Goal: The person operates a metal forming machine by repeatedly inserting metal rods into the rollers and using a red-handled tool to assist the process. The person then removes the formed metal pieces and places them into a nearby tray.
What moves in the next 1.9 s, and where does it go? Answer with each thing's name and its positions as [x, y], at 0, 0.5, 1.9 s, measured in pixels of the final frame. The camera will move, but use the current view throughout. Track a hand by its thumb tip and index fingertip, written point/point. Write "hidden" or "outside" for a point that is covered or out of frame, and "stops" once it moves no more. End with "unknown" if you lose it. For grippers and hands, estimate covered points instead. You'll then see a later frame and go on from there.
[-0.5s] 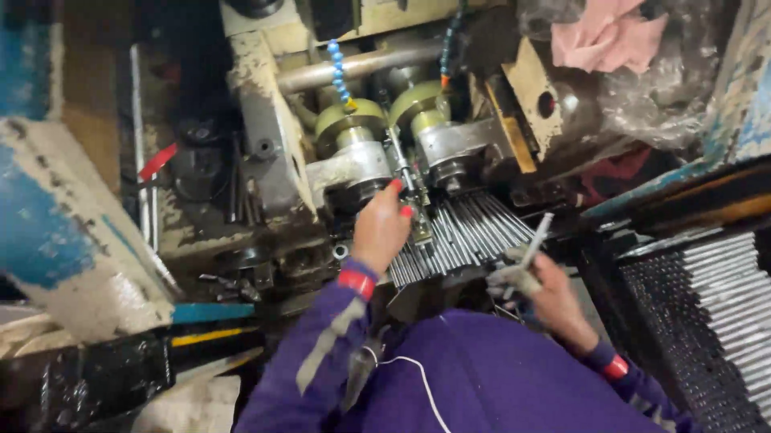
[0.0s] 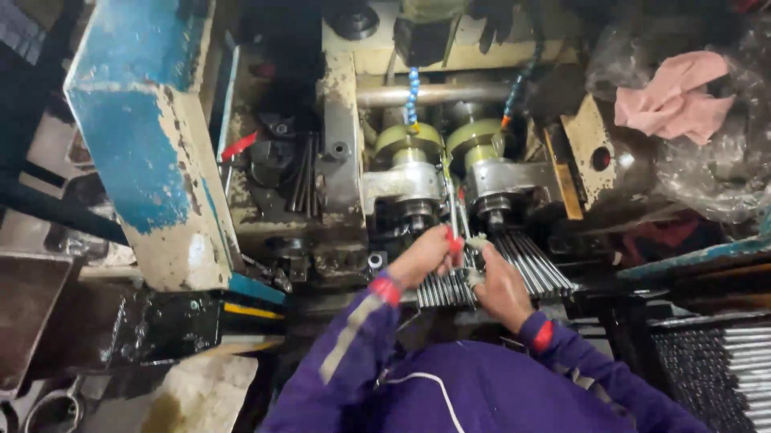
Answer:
shiny metal rod: [453, 214] [444, 228] hidden
shiny metal rod: [466, 226] [445, 174] [471, 177]
left hand: [461, 244]/[463, 249] [451, 262]/[451, 262] [407, 266]/[408, 252]
right hand: [470, 276]/[473, 238] [455, 203]/[454, 191] [466, 298]/[465, 288]

